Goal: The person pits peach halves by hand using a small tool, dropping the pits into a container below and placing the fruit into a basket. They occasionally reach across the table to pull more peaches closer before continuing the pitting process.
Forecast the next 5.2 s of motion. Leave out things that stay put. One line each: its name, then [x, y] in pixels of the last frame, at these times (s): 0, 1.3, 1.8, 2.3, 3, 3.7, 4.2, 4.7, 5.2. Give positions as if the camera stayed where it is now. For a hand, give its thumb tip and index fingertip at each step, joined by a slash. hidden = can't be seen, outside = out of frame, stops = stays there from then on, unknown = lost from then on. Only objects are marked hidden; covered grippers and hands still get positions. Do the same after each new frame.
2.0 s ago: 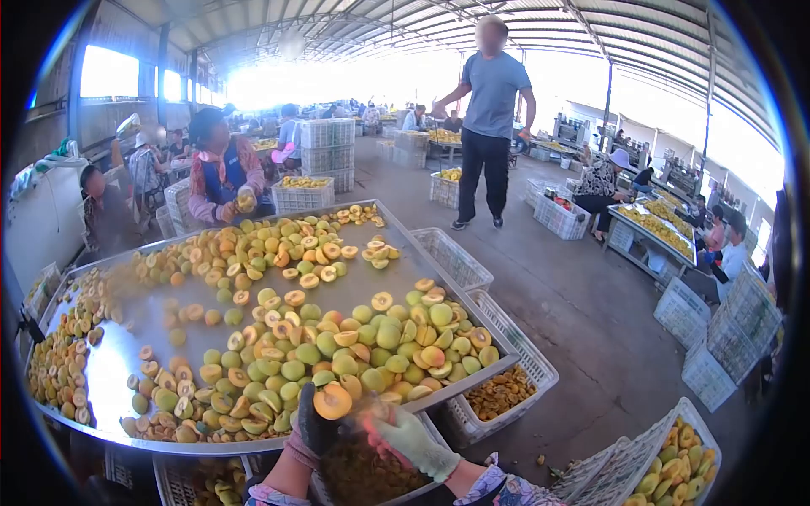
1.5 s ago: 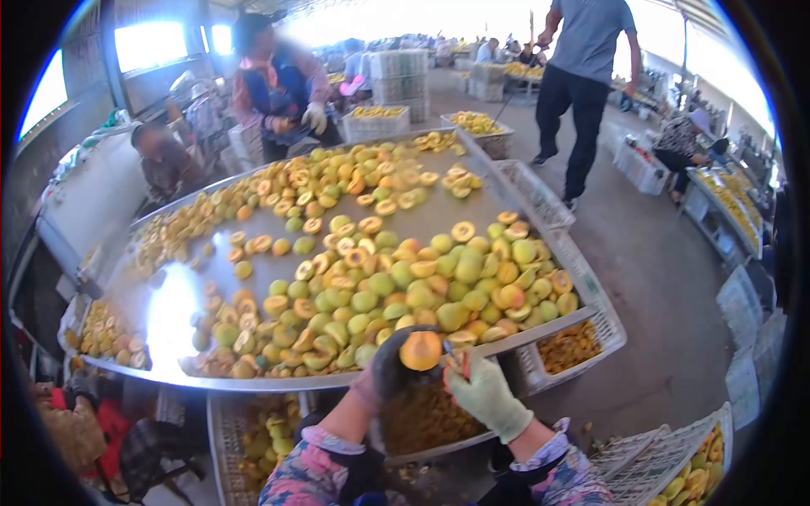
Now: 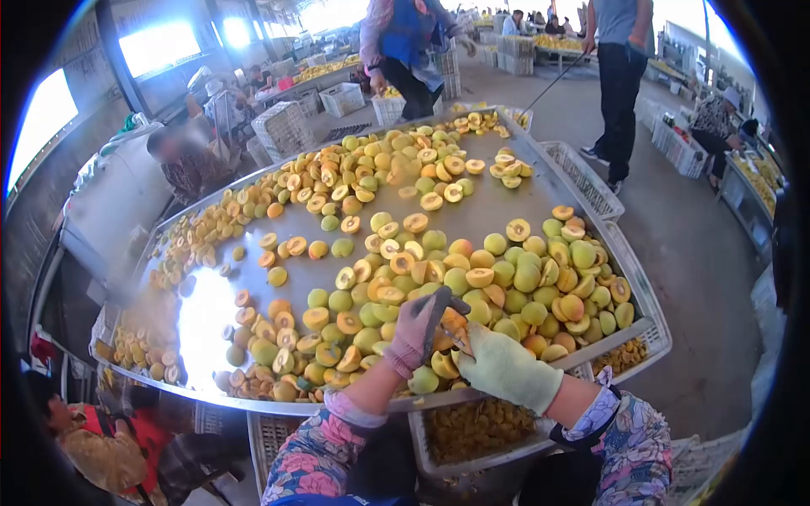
small red-handled pitting tool: [461, 339] hidden hidden hidden hidden [526, 56] [473, 47] [413, 44] [426, 50]
white plastic crate: [506, 120] [506, 120] [506, 120] [506, 120] [506, 120] [506, 120] [384, 138] [369, 133] [363, 150]
left hand: [444, 294]/[461, 308] [531, 313]/[488, 311] unknown

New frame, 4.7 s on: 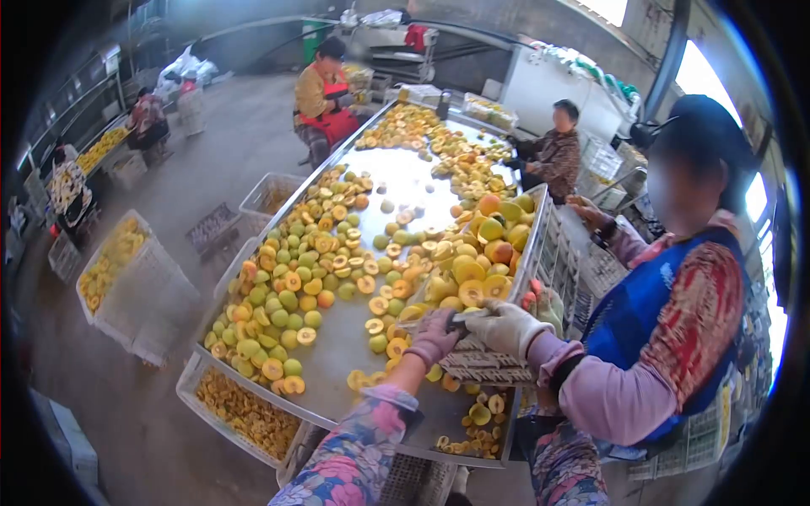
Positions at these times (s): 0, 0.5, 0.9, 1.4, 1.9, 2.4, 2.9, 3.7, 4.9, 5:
small red-handled pitting tool: [532, 295] [582, 353] hidden hidden hidden hidden hidden hidden hidden hidden
white plastic crate: [496, 288] [487, 269] [490, 293] [485, 298] [383, 280] [416, 278] [432, 282] [279, 163] outside outside
left hand: [462, 335]/[454, 316] [446, 368]/[435, 350] [450, 358]/[435, 349] [436, 385]/[418, 372] [347, 339]/[359, 338] [384, 338]/[406, 329] [386, 349]/[412, 332] [265, 376]/[276, 376] unknown
right hand: [486, 313]/[475, 308] [598, 351]/[589, 352] [597, 377]/[589, 385] [561, 363]/[545, 368] [479, 266]/[468, 272] [460, 207]/[448, 222] [461, 188]/[454, 197] unknown

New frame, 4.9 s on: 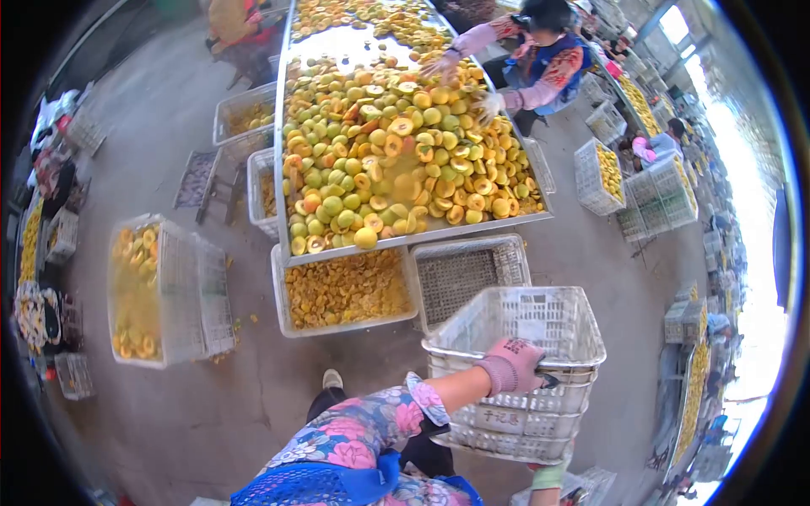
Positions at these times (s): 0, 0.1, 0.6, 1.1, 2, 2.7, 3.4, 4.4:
small red-handled pitting tool: hidden hidden [535, 385] [462, 418] [267, 273] [265, 250] [286, 138] [300, 144]
white plastic crate: [516, 369] [506, 359] [498, 311] [500, 282] stops
left hand: [545, 382]/[533, 363] [538, 375]/[527, 355] [539, 285]/[522, 274] [362, 335]/[358, 323] [137, 122]/[147, 121] [166, 70]/[174, 64] [250, 13]/[261, 4] [307, 128]/[321, 135]
right hand: [573, 435]/[557, 420] [548, 433]/[533, 416] [562, 357]/[546, 352] [461, 414]/[461, 411] [257, 270]/[266, 279] [257, 246]/[267, 261] [283, 137]/[291, 144] [293, 141]/[296, 147]

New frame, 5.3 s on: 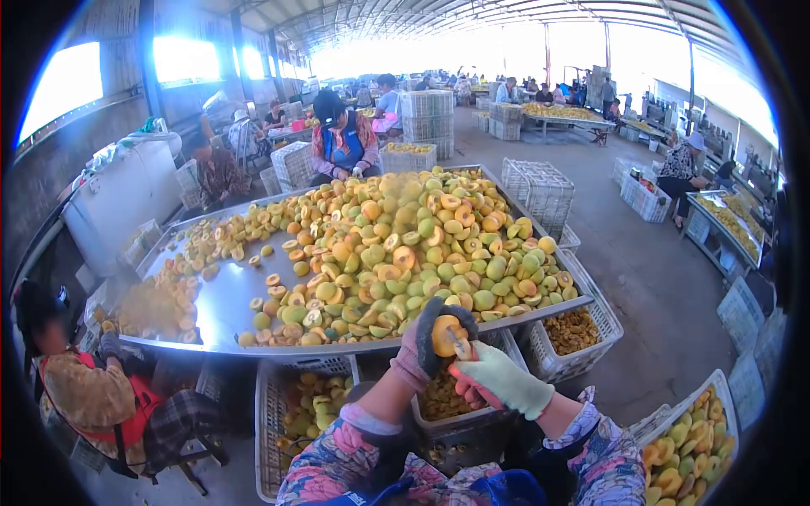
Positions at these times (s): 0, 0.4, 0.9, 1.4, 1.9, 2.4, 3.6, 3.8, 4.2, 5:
small red-handled pitting tool: [462, 349] [442, 334] [461, 319] [471, 331] [472, 342] [489, 323] [469, 300] [472, 291] [468, 303] [450, 319]
blushed yellow peach half: [447, 335] [436, 320] [456, 306] [470, 306] [454, 302] [428, 306] hidden hidden hidden hidden
pale yellow peach half: hidden hidden hidden hidden hidden hidden [423, 284] [455, 308] [440, 299] [438, 314]
left hand: [436, 304]/[465, 318] [435, 305]/[442, 305] [467, 300]/[466, 302] [479, 300]/[477, 302] [443, 283]/[460, 286] [433, 302]/[433, 293] [422, 281]/[418, 282] [455, 311]/[451, 299] [434, 288]/[450, 293] [437, 311]/[439, 305]
right hand: [455, 366]/[460, 369] [436, 351]/[440, 352] [457, 328]/[459, 336] [471, 340]/[476, 332] [476, 346]/[481, 341] [488, 328]/[494, 323] [462, 308]/[463, 311] [467, 301]/[465, 302] [464, 310]/[468, 311] [452, 328]/[456, 318]

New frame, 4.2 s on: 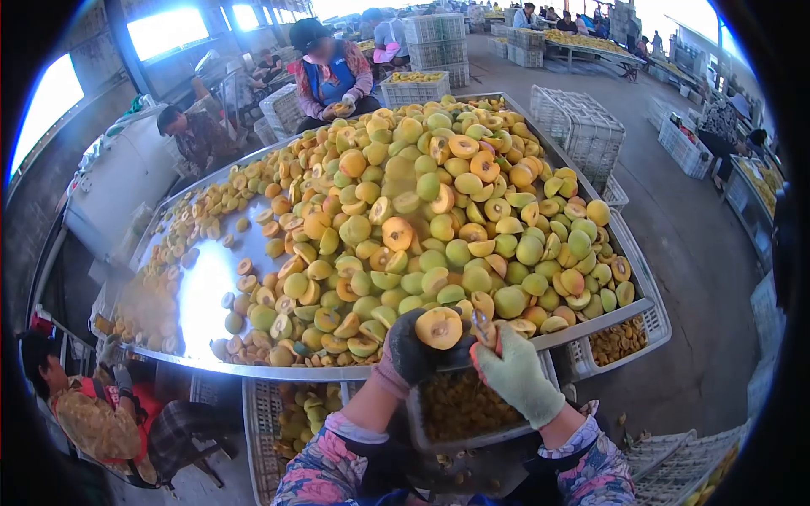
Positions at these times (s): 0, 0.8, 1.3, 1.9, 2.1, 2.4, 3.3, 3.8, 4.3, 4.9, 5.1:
small red-handled pitting tool: [485, 333] [457, 351] [456, 354] [447, 359] [447, 361] [448, 362] [447, 366] [443, 365] [506, 373] [503, 387] [516, 374]
pale yellow peach half: [439, 328] [441, 335] [440, 337] [440, 339] [443, 340] [442, 339] [441, 344] [431, 337] [409, 349] hidden hidden
left hand: [430, 314]/[457, 313] [439, 332]/[443, 319] [438, 330]/[444, 316] [453, 338]/[446, 323] [456, 340]/[447, 320] [444, 326]/[440, 314] [443, 329]/[444, 322] [416, 306]/[439, 311] [407, 329]/[415, 327] [381, 253]/[382, 214] [401, 238]/[414, 220]
right hand: [477, 347]/[483, 345] [457, 366]/[466, 349] [455, 370]/[464, 358] [441, 376]/[451, 360] [444, 375]/[454, 360] [439, 375]/[443, 373] [439, 385]/[444, 390] [454, 371]/[461, 358] [508, 386]/[518, 381] [509, 396]/[516, 391] [513, 392]/[522, 387]

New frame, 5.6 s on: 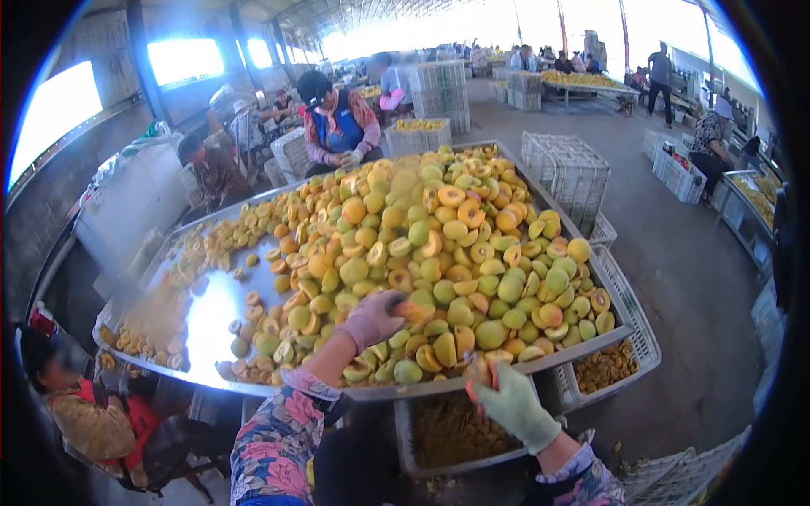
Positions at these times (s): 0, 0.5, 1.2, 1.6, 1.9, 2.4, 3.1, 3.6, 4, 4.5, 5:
small red-handled pitting tool: [480, 374] [472, 361] [447, 376] [443, 393] [440, 392] [438, 392] [490, 394] [497, 397] [487, 399] [492, 382] [461, 371]
orange peach half with dark spot: [409, 310] [444, 354] [439, 366] [430, 374] [436, 372] [434, 370] [370, 373] hidden hidden hidden hidden
left hand: [400, 319]/[401, 301] [424, 350]/[444, 345] [440, 371]/[436, 353] [444, 379]/[441, 357] [442, 364]/[442, 352] [428, 347]/[445, 348] [363, 360]/[368, 351] [369, 334]/[359, 308] [435, 251]/[448, 236] [426, 265]/[424, 257] [420, 346]/[443, 344]
right hand: [472, 387]/[482, 384] [458, 364]/[454, 364] [450, 391]/[461, 380] [438, 409]/[445, 400] [434, 410]/[439, 404] [433, 408]/[430, 409] [494, 415]/[501, 410] [501, 405]/[512, 404] [487, 403]/[502, 403] [487, 388]/[496, 385] [459, 389]/[465, 379]

